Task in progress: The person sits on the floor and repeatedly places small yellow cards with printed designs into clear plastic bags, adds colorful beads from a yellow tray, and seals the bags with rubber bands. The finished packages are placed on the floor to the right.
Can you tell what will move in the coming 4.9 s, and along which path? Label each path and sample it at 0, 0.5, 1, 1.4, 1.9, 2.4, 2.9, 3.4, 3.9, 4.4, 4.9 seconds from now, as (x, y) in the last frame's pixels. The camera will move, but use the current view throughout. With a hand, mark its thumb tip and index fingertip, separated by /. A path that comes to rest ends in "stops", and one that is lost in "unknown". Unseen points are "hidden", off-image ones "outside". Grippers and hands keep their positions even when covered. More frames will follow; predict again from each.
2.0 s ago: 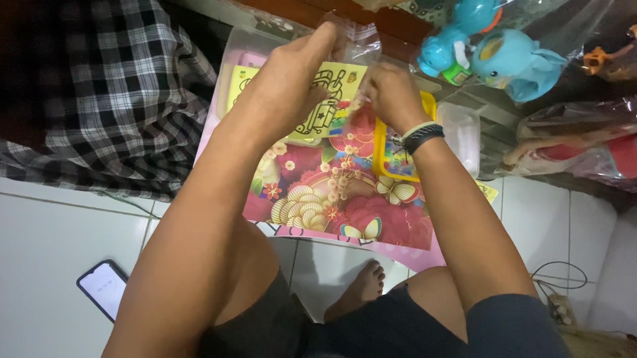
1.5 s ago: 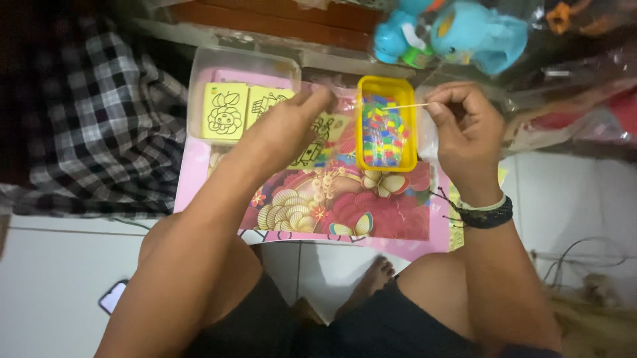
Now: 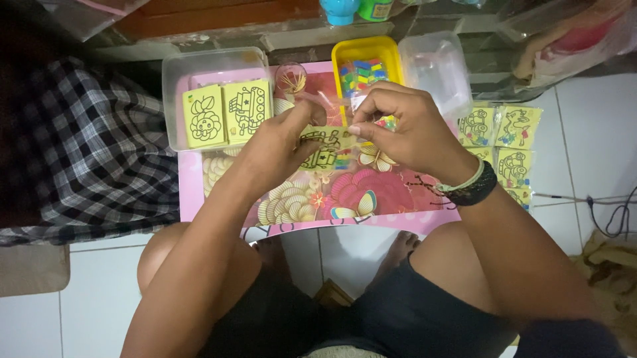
bagged yellow tank card with beads: (326, 149) (327, 143) (324, 148) (325, 134) (320, 135) (321, 138) (314, 129) (317, 139) (316, 140) (315, 136) (302, 108)
left hand: (320, 149)/(315, 126) (314, 127)/(308, 122) (309, 110)/(293, 66) (317, 121)/(316, 88) (313, 117)/(327, 96) (316, 125)/(317, 87) (304, 117)/(310, 98) (301, 127)/(307, 118) (296, 128)/(300, 122) (299, 125)/(301, 113) (278, 102)/(276, 91)
right hand: (351, 128)/(356, 129) (354, 119)/(345, 92) (342, 111)/(332, 113) (357, 95)/(350, 102) (355, 87)/(345, 77) (339, 116)/(337, 88) (344, 112)/(339, 92) (345, 123)/(339, 115) (342, 112)/(344, 112) (340, 105)/(342, 104) (345, 120)/(337, 114)

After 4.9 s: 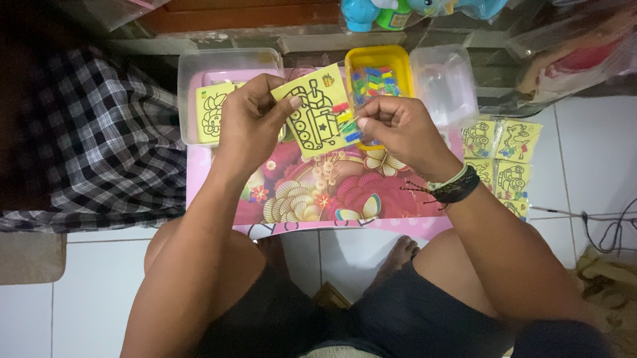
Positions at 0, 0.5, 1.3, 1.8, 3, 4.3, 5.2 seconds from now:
bagged yellow tank card with beads: (318, 110) (320, 114) (341, 143) (343, 138) (438, 135) (553, 146) (521, 138)
left hand: (296, 103)/(295, 93) (299, 105)/(298, 96) (322, 131)/(325, 120) (322, 123)/(323, 113) (357, 130)/(356, 113) (410, 272)/(406, 259) (300, 184)/(303, 178)
right hand: (360, 123)/(352, 118) (356, 119)/(353, 123) (359, 114)/(350, 92) (368, 116)/(368, 123) (462, 127)/(467, 138) (570, 144)/(570, 153) (537, 144)/(547, 138)

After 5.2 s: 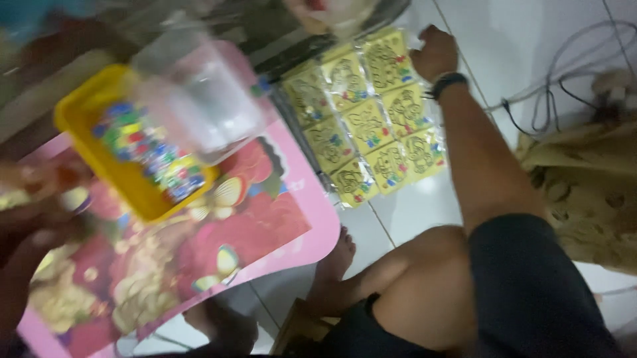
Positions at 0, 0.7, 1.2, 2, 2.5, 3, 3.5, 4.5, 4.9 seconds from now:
clear plastic bag: hidden hidden hidden hidden (174, 115) (119, 87) outside (41, 255) (29, 322)
left hand: (156, 256)/(162, 242) (0, 349)/outside outside outside outside outside outside (143, 240)/(133, 223) (26, 327)/(7, 277)
right hand: (409, 51)/(418, 37) (173, 124)/(172, 107) (234, 132)/(183, 89) (170, 100)/(164, 73) (158, 91)/(174, 105) (130, 71)/(133, 57) outside/(3, 168) (13, 219)/(39, 212) outside

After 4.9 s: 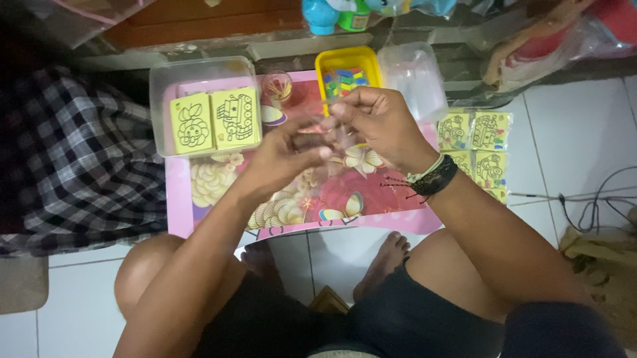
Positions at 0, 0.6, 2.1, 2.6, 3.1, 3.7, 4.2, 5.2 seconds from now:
yellow flower card: (191, 123) (191, 123) (191, 123) (191, 123) (197, 126) (196, 114) (333, 45) (325, 113)
clear plastic bag: (323, 149) (271, 170) (285, 134) (162, 89) (102, 85) (120, 95) (272, 155) (299, 177)
left hand: (328, 149)/(327, 118) (281, 148)/(279, 145) (301, 146)/(289, 116) (166, 91)/(161, 97) (117, 88)/(111, 93) (124, 84)/(116, 99) (265, 139)/(260, 139) (295, 151)/(294, 146)
right hand: (332, 105)/(333, 106) (290, 138)/(285, 123) (309, 124)/(304, 91) (261, 107)/(253, 96) (203, 129)/(218, 99) (215, 98)/(219, 93) (363, 57)/(364, 43) (351, 106)/(351, 105)

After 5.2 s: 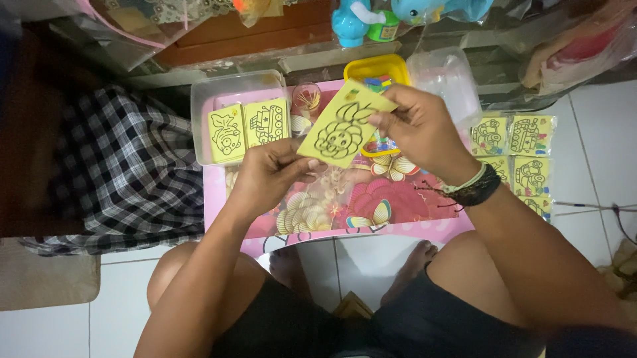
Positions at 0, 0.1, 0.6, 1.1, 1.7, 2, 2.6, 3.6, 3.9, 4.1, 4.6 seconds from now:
yellow flower card: (345, 124) (334, 139) (321, 170) (327, 183) (319, 187) (314, 185) (308, 187) (308, 186) (313, 189) (318, 190) (321, 193)
small packet of colorful beads: hidden hidden hidden hidden hidden hidden hidden (387, 105) (383, 105) (352, 128) (337, 155)
left hand: (317, 162)/(315, 157) (317, 164)/(314, 160) (318, 165)/(316, 162) (324, 166)/(319, 125) (309, 172)/(319, 152) (303, 167)/(313, 151) (294, 161)/(300, 150) (301, 158)/(299, 159) (307, 160)/(304, 166) (313, 164)/(319, 163) (320, 174)/(324, 172)
right hand: (371, 116)/(371, 116) (361, 129)/(360, 125) (334, 155)/(328, 144) (338, 158)/(332, 155) (382, 109)/(381, 105) (375, 114)/(372, 100) (379, 101)/(376, 97) (386, 95)/(385, 93) (389, 94)/(399, 93) (362, 125)/(372, 124) (344, 151)/(337, 146)

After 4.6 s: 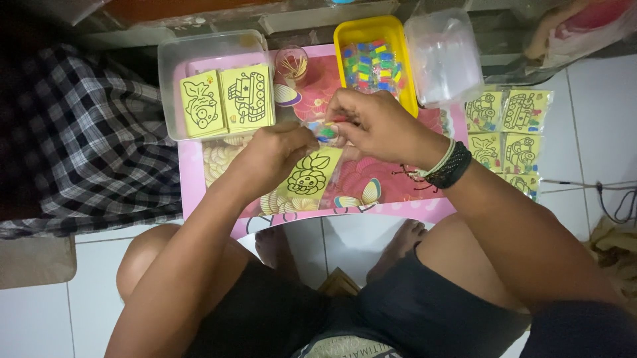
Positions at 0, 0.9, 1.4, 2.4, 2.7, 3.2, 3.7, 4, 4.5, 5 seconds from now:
yellow flower card: (310, 173) (292, 147) (214, 128) (232, 132) (275, 153) (316, 156) (310, 154) (309, 152) (317, 150) (317, 139)
clear plastic bag: (314, 172) (296, 146) (217, 123) (235, 129) (278, 150) (320, 154) (315, 153) (313, 152) (320, 149) (321, 138)
small packet of colorful beads: (327, 130) (308, 149) (236, 134) (249, 140) (288, 159) (329, 162) (327, 160) (327, 157) (337, 154) (341, 146)
wooden toothpick: hidden hidden hidden (314, 28) (361, 63) hidden hidden hidden hidden hidden
left hand: (308, 151)/(312, 149) (283, 136)/(283, 131) (194, 105)/(193, 105) (212, 107)/(217, 106) (268, 124)/(266, 130) (309, 142)/(313, 141) (307, 139)/(308, 139) (307, 137)/(304, 139) (308, 136)/(307, 131) (295, 120)/(256, 50)
right hand: (335, 127)/(327, 120) (348, 97)/(339, 92) (302, 64)/(294, 62) (315, 41)/(312, 35) (359, 61)/(366, 56) (336, 118)/(334, 118) (332, 134)/(325, 123) (335, 133)/(328, 116) (334, 127)/(335, 127) (336, 115)/(332, 107)

